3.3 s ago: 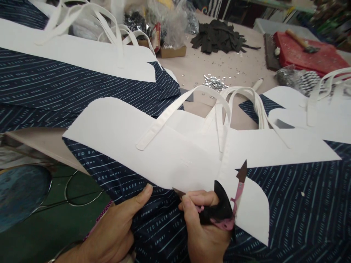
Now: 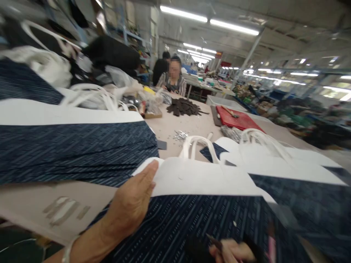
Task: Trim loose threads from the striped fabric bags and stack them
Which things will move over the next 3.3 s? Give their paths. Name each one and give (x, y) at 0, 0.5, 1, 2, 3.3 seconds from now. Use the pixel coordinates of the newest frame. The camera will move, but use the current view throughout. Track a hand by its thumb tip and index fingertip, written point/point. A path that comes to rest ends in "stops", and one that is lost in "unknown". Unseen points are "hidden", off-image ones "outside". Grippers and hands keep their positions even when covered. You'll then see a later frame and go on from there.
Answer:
pink and black thread snips: hidden hidden (229, 258) (217, 253) (210, 260)
navy striped bag with white top: (203, 208) (179, 203) (152, 249) (159, 243) (158, 252)
left hand: (160, 183)/(164, 166) (146, 175)/(158, 163) (105, 188)/(107, 175) (154, 224)/(152, 214) (153, 230)/(155, 221)

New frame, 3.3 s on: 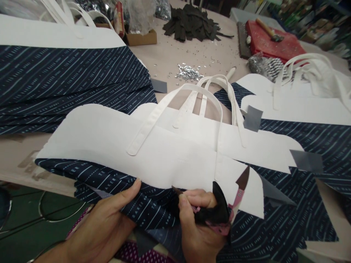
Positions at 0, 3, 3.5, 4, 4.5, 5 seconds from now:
pink and black thread snips: (215, 210) (240, 205) (312, 262) (219, 180) (217, 180) (222, 175)
navy striped bag with white top: (154, 201) outside stops
navy striped bag with white top: hidden (204, 169) (190, 168) (180, 168) (168, 167) (164, 171)
left hand: (146, 183)/(152, 169) (132, 131)/(126, 113) unknown
right hand: (185, 193)/(186, 206) (219, 197)/(220, 201) (264, 235)/(262, 240) (198, 170)/(197, 179) (192, 168)/(193, 178) (197, 162)/(197, 172)

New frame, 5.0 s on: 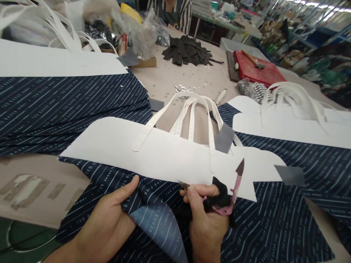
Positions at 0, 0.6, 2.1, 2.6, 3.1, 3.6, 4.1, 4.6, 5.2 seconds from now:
pink and black thread snips: (217, 201) (213, 199) (209, 201) (231, 212) (256, 224) (256, 222) outside (205, 222) (197, 219)
navy striped bag with white top: (159, 194) (156, 195) (156, 199) (129, 170) (20, 79) stops
navy striped bag with white top: hidden hidden hidden hidden (187, 200) (188, 204) hidden hidden (150, 201)
left hand: (140, 174)/(148, 169) (139, 178)/(144, 169) (141, 177)/(148, 170) (31, 151)/(75, 134) (31, 140)/(55, 133) (124, 180)/(132, 162) unknown
right hand: (192, 186)/(192, 196) (187, 187)/(188, 197) (184, 187)/(182, 197) unknown

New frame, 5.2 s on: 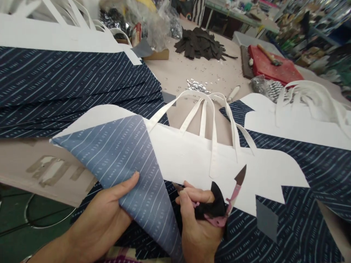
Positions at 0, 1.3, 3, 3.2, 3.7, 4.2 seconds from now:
pink and black thread snips: (212, 209) (211, 209) (236, 217) (236, 219) (254, 236) (241, 211)
navy striped bag with white top: hidden hidden (189, 189) (189, 189) (193, 186) (168, 193)
left hand: (143, 174)/(147, 166) (140, 178)/(143, 173) (108, 153)/(114, 143) (114, 153)/(111, 132) (137, 175)/(136, 166) (75, 159)/(87, 146)
right hand: (186, 191)/(184, 199) (186, 191)/(186, 203) (215, 206)/(216, 214) (214, 207)/(215, 214) (230, 221)/(227, 225) (220, 199)/(222, 209)

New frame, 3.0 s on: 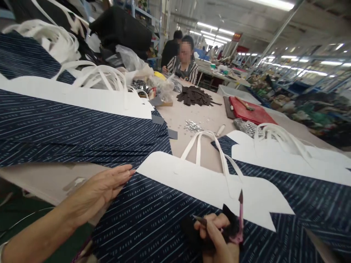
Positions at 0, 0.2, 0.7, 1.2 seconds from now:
pink and black thread snips: (226, 230) (227, 232) (238, 242) (228, 223)
navy striped bag with white top: (189, 208) (189, 208) (193, 205) (172, 213)
left hand: (132, 174)/(134, 167) (139, 173)/(136, 159) (153, 190)/(150, 185) (110, 178)/(119, 168)
right hand: (210, 220)/(212, 231) (209, 221)/(211, 231) (219, 229)/(219, 237) (213, 213)/(215, 224)

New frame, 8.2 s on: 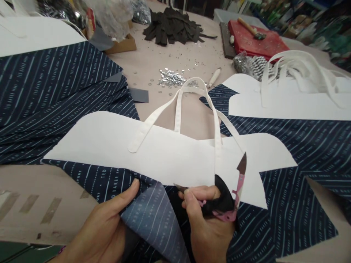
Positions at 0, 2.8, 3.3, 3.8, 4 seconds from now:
pink and black thread snips: (218, 205) (260, 247) outside (206, 210) (203, 212)
navy striped bag with white top: (154, 197) outside stops
navy striped bag with white top: (280, 197) (280, 197) (207, 191) (150, 185) (155, 182)
left hand: (145, 178)/(147, 174) (90, 197)/(111, 183) unknown
right hand: (191, 190)/(190, 202) (230, 226)/(235, 234) (269, 258)/outside (175, 195)/(177, 203) (175, 197)/(176, 208)

